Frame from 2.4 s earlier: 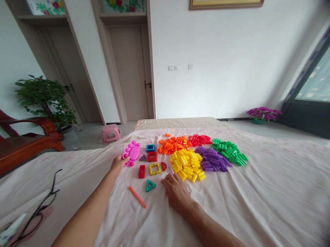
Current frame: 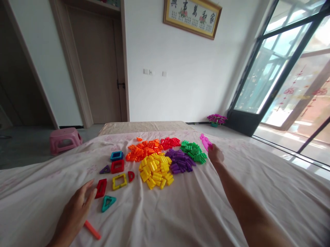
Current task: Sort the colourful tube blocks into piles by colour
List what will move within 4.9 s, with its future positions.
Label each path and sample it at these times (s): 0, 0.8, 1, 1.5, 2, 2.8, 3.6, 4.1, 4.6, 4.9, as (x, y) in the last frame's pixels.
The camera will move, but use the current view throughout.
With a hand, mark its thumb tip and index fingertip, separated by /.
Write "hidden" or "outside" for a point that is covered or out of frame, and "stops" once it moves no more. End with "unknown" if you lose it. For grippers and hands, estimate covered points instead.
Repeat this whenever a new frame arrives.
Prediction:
pink paw-shaped plastic dish: (206, 143) (175, 149) (166, 153) (136, 158) (202, 149) (186, 142) (168, 139) (154, 156) (172, 138) (168, 135)
pile of yellow tube blocks: (156, 170) (151, 174) (144, 182) (124, 202) stops
pile of purple tube blocks: (180, 161) (175, 176) (171, 185) (155, 203) (158, 203) stops
pile of green tube blocks: (193, 152) (175, 157) (165, 162) (138, 175) (145, 178) (145, 178) (145, 178) (147, 178) (147, 181) (147, 181)
pile of red tube blocks: (170, 143) (170, 143) (170, 143) (170, 143) (170, 143) (170, 143) (165, 141) (155, 164) (154, 169) (154, 169)
left hand: (94, 191)/(92, 182) (99, 188)/(99, 179) (104, 191)/(104, 178) (110, 196)/(111, 177) (107, 193)/(110, 182) (98, 191)/(99, 180) (97, 192)/(100, 181) (99, 190)/(100, 180) (98, 189)/(99, 180) (98, 187)/(101, 179)
right hand: (210, 147)/(210, 147) (180, 153)/(178, 152) (170, 157)/(167, 155) (143, 165)/(140, 161) (207, 153)/(205, 151) (190, 146)/(189, 144) (173, 141)/(171, 139) (161, 157)/(158, 155) (176, 139)/(176, 138) (170, 137)/(169, 136)

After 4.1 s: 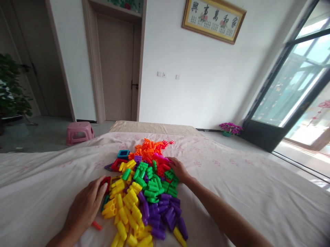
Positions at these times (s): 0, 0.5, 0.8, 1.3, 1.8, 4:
pink paw-shaped plastic dish: (161, 160) (181, 144) (177, 140) (158, 147) (160, 140) (142, 160)
pile of yellow tube blocks: (125, 209) (125, 209) (125, 209) (125, 209) (125, 209) outside
pile of green tube blocks: (152, 183) (152, 187) (152, 187) (152, 187) (152, 187) (118, 218)
pile of red tube blocks: (162, 169) (161, 175) (161, 175) (161, 175) (161, 175) (137, 203)
pile of orange tube blocks: (150, 151) (149, 152) (149, 152) (148, 153) (146, 155) (132, 167)
blue square magnetic tile: (124, 154) (124, 154) (124, 154) (124, 154) (124, 154) (109, 155)
red square magnetic tile: (118, 165) (118, 165) (118, 165) (118, 165) (118, 165) (97, 165)
left hand: (103, 188)/(106, 177) (103, 185)/(105, 176) (104, 184)/(107, 176) (104, 184)/(107, 177) (103, 184)/(106, 176) (95, 202)/(104, 187)
right hand: (168, 162)/(165, 159) (186, 145)/(185, 144) (179, 142)/(178, 141) (162, 148)/(158, 146) (163, 141)/(162, 140) (145, 168)/(142, 167)

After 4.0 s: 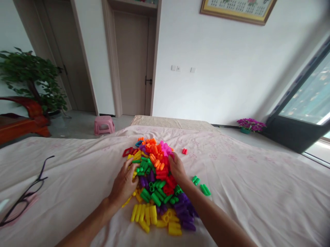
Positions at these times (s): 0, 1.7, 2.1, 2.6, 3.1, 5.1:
pink paw-shaped plastic dish: (166, 150) hidden (153, 158) (227, 197) (177, 189) (146, 153)
pile of yellow tube blocks: (144, 209) (142, 210) (136, 214) (128, 212) (125, 206) hidden
pile of purple tube blocks: (183, 209) (183, 209) (183, 209) (182, 218) (171, 212) hidden
pile of green tube blocks: (155, 187) (153, 182) (144, 186) (144, 186) (144, 186) hidden
pile of red tube blocks: (167, 180) (146, 166) (127, 183) (127, 183) (127, 183) hidden
pile of orange tube blocks: (156, 155) (137, 156) hidden hidden hidden hidden
left hand: (135, 176)/(140, 167) (135, 183)/(144, 175) (115, 174)/(120, 162) (182, 243)/(186, 212) (165, 193)/(172, 187) (135, 153)/(138, 148)

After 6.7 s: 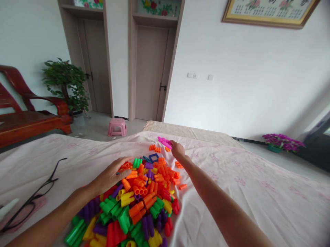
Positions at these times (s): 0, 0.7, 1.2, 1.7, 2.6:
pink paw-shaped plastic dish: (165, 143) (171, 165) (171, 175) (165, 164) hidden
left hand: (129, 170)/(134, 159) (105, 244)/(107, 195) (138, 219)/(141, 184) (150, 188)/(147, 167) outside/(172, 224)
right hand: (172, 145)/(169, 143) (180, 169)/(177, 169) (177, 183)/(176, 185) (172, 169)/(171, 173) unknown

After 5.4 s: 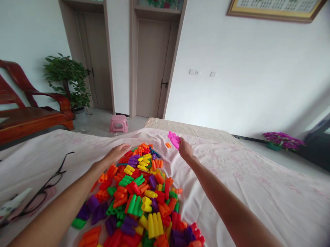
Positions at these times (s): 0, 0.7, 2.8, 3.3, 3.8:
pink paw-shaped plastic dish: (174, 140) (164, 152) hidden (169, 169) (157, 158)
left hand: (131, 147)/(131, 146) (153, 151)/(156, 151) (121, 172)/(123, 163) (125, 169)/(123, 160) (138, 157)/(139, 153)
right hand: (181, 143)/(179, 139) (170, 157)/(167, 158) unknown

